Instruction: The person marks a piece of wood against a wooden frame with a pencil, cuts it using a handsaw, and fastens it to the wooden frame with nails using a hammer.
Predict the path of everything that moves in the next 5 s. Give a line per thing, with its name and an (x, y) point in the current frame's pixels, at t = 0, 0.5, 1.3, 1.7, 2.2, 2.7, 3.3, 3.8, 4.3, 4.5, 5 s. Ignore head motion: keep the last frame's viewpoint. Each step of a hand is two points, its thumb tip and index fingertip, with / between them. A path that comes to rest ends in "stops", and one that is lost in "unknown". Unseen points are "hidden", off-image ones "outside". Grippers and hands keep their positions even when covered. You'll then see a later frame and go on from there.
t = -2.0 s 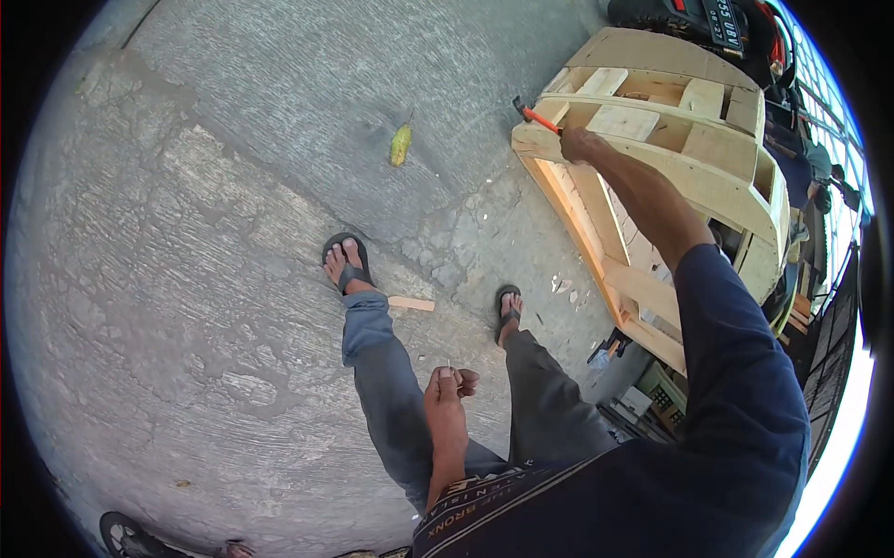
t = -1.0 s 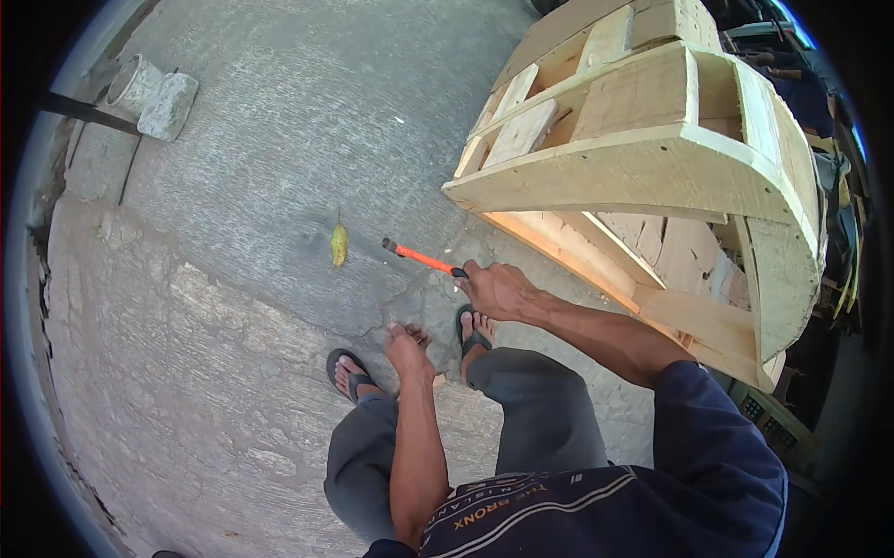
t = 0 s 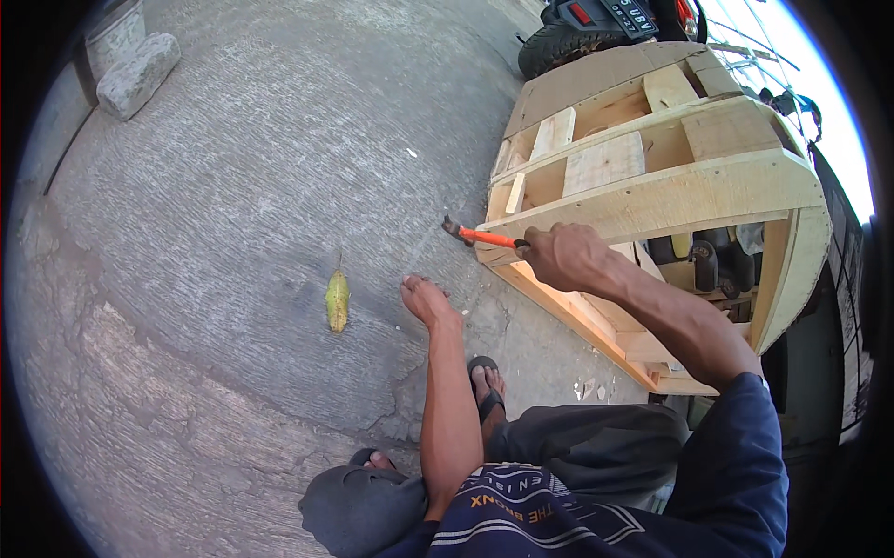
orange-handled claw hammer: (487, 237) (514, 336) (569, 302) (560, 299) (527, 305) (515, 331) (456, 364) (483, 271) (488, 172) (489, 174) (489, 159)
left hand: (406, 270)/(420, 271) (435, 196)/(450, 222) (463, 190)/(458, 212) (507, 197)/(473, 209) (503, 202)/(479, 188) (483, 153)/(468, 181) (485, 204)/(484, 224) (458, 207)/(469, 218) (481, 226)/(483, 233) (486, 222)/(486, 235) (481, 223)/(476, 232)
right hand: (526, 248)/(545, 243) (546, 359)/(548, 375) (580, 302)/(568, 319) (569, 292)/(561, 310) (542, 301)/(529, 318) (532, 354)/(522, 370) (488, 384)/(481, 396) (537, 286)/(529, 265) (508, 156)/(516, 155) (509, 158)/(518, 155) (523, 143)/(518, 148)

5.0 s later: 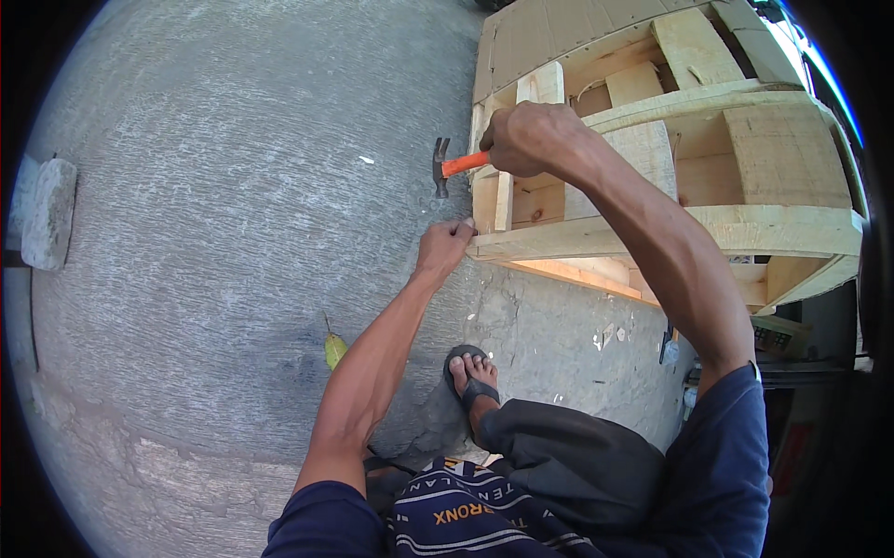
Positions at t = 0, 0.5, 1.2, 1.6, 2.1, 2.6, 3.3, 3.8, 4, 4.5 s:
orange-handled claw hammer: (465, 163) (484, 194) (461, 338) (461, 338) (461, 338) (461, 338) (461, 338) (461, 338) (461, 338) (439, 337)
small cut wood block: (503, 201) (503, 201) (492, 221) (507, 211) (505, 212) (515, 204) (497, 216) (505, 218) (480, 198) (493, 207)
left hand: (470, 224)/(468, 230) (464, 271)/(453, 279) (473, 176)/(491, 196) (468, 169)/(477, 196) (478, 177)/(491, 195) (468, 181)/(481, 196) (465, 183)/(475, 199) (468, 188)/(480, 199) (445, 192)/(449, 213) (400, 251)/(395, 244)
right hand: (506, 143)/(500, 143) (556, 225)/(544, 203) (477, 188)/(498, 185) (490, 183)/(500, 177) (503, 174)/(522, 182) (500, 177)/(512, 179) (478, 189)/(509, 183) (487, 188)/(512, 182) (481, 226)/(489, 210) (465, 348)/(460, 330)

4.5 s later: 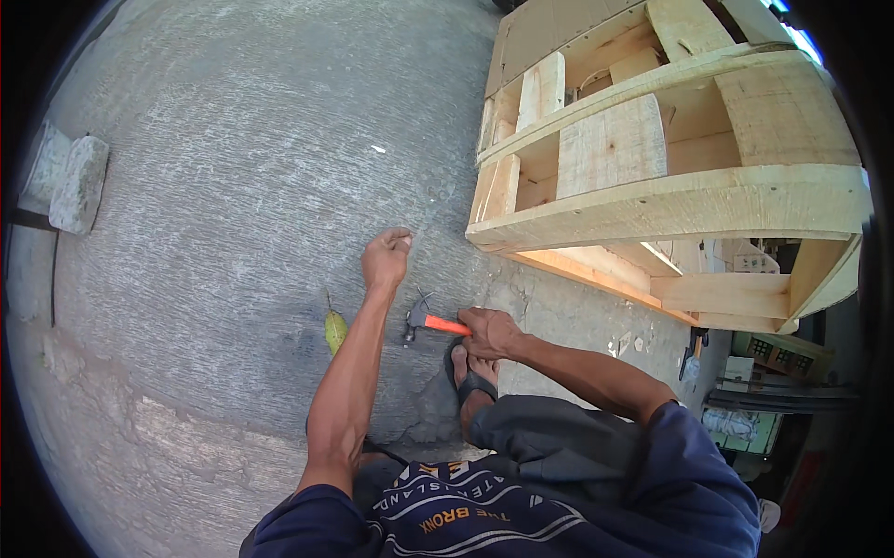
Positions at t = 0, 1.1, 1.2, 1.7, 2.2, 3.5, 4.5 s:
orange-handled claw hammer: (444, 325) (556, 294) (550, 279) (516, 212) (464, 190) (456, 195) (434, 183)
steel nail: (408, 239) (458, 237) (464, 243) (458, 235) (474, 220) (478, 220) (475, 228)
left hand: (411, 237)/(408, 230) (447, 233)/(445, 228) (450, 235)/(449, 231) (446, 225)/(452, 228) (467, 216)/(465, 211) (479, 218)/(478, 212) (468, 218)/(470, 209)
right hand: (470, 339)/(468, 321) (590, 322)/(585, 308) (583, 308)/(578, 294) (565, 243)/(557, 227) (513, 205)/(509, 185) (498, 190)/(469, 173) (489, 181)/(451, 162)

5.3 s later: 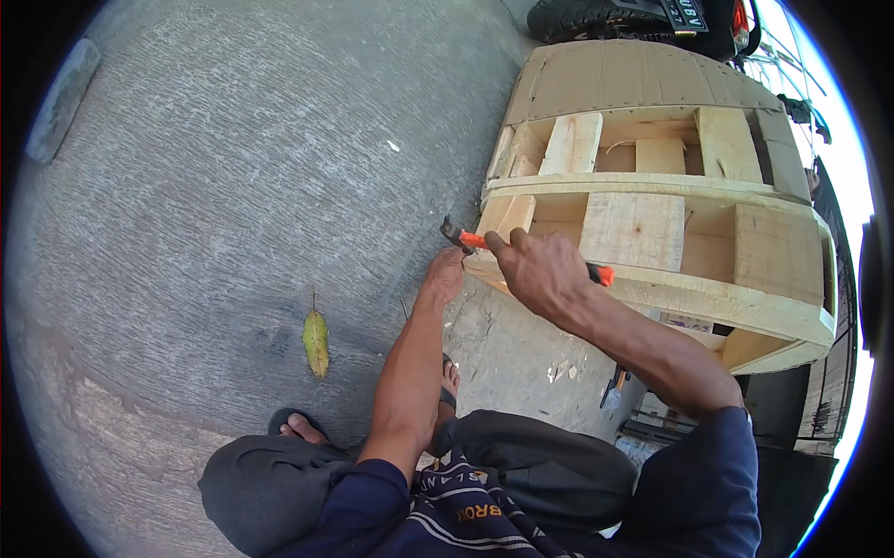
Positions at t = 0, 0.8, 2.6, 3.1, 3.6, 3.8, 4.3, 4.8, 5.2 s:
orange-handled claw hammer: (479, 241) (443, 242) (500, 345) (492, 350) (501, 346) (506, 340) (502, 342) (506, 330) (503, 338)
steel nail: (465, 259) (438, 260) hidden hidden hidden hidden hidden hidden hidden
steel nail: (404, 310) (404, 310) hidden hidden (476, 276) (477, 271) stops
left hand: (485, 239)/(492, 239) (476, 251)/(483, 252) (416, 285)/(408, 281) (407, 288)/(405, 284) (463, 279)/(463, 266) (466, 272)/(466, 258) (466, 266)/(466, 259) stops
right hand: (522, 236)/(505, 213) (518, 246)/(494, 220) (513, 364)/(512, 349) (507, 369)/(504, 356) (513, 365)/(512, 352) (519, 359)/(517, 346) (525, 346)/(523, 336) (532, 329)/(533, 323) (529, 329)/(529, 323)

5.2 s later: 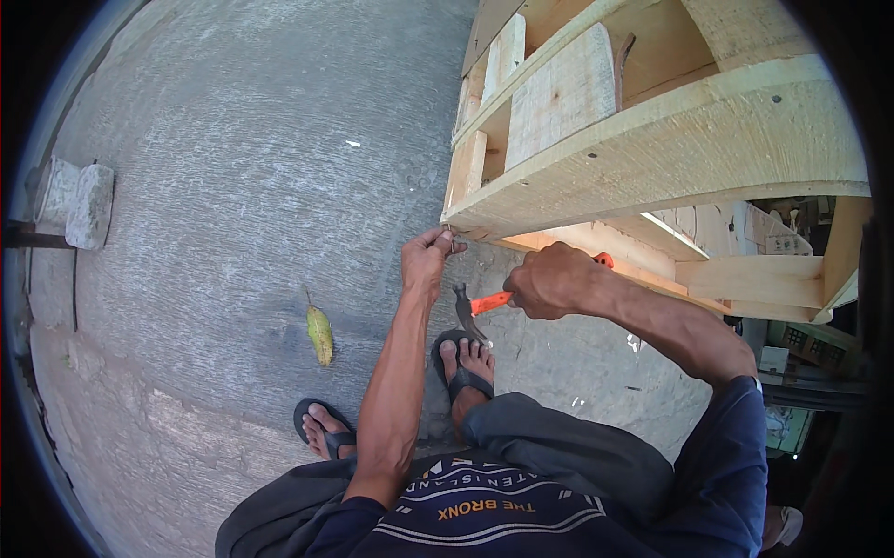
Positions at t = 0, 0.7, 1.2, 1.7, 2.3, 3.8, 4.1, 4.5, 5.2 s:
orange-handled claw hammer: (492, 301) (485, 303) (490, 329) (475, 313) (478, 362) (502, 271) (486, 284) (475, 266) (478, 271)
left hand: (449, 227)/(453, 222) (449, 225)/(455, 223) (436, 212)/(440, 220) (445, 165)/(471, 175) (446, 165)/(476, 178) stops
right hand: (519, 284)/(525, 278) (511, 286)/(512, 280) (514, 308)/(516, 300) (508, 312)/(511, 304) (503, 325)/(509, 319) (512, 312)/(517, 301) (505, 299)/(508, 308) (495, 281)/(501, 290) (492, 285)/(499, 288)

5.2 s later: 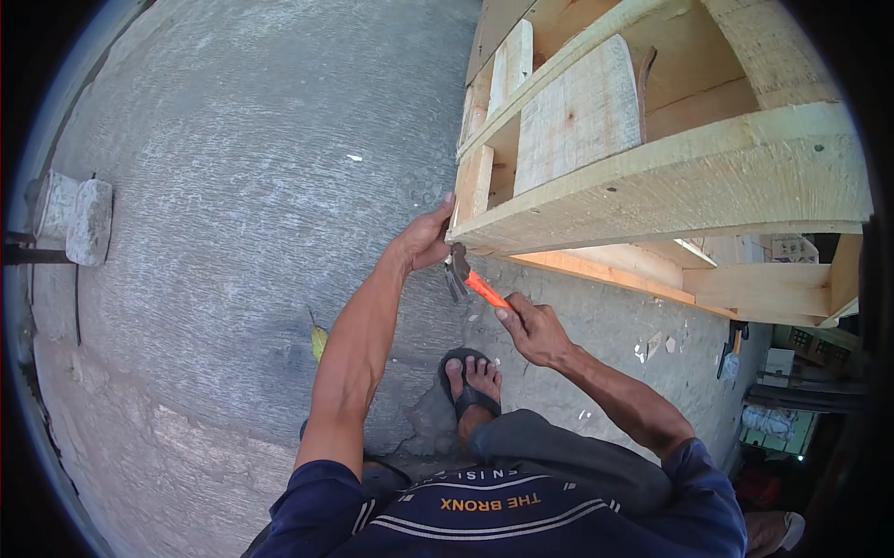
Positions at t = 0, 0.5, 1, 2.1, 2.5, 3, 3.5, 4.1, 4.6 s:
orange-handled claw hammer: (485, 290) (484, 299) (479, 314) (482, 352) (486, 285) (505, 374) (476, 375) (548, 286) (532, 252)
left hand: (450, 184)/(477, 196) (453, 187)/(481, 198) (456, 194)/(484, 205) (452, 190)/(478, 198) (454, 187)/(481, 196) (447, 209)/(457, 220) (431, 202)/(440, 208) (405, 192)/(401, 192) (392, 173)/(403, 163)
right hand: (498, 305)/(506, 307) (507, 316)/(509, 304) (508, 325)/(513, 319) (506, 331)/(511, 321) (507, 308)/(512, 295) (521, 386)/(526, 377) (489, 389)/(493, 371) (544, 312)/(525, 306) (529, 245)/(510, 249)

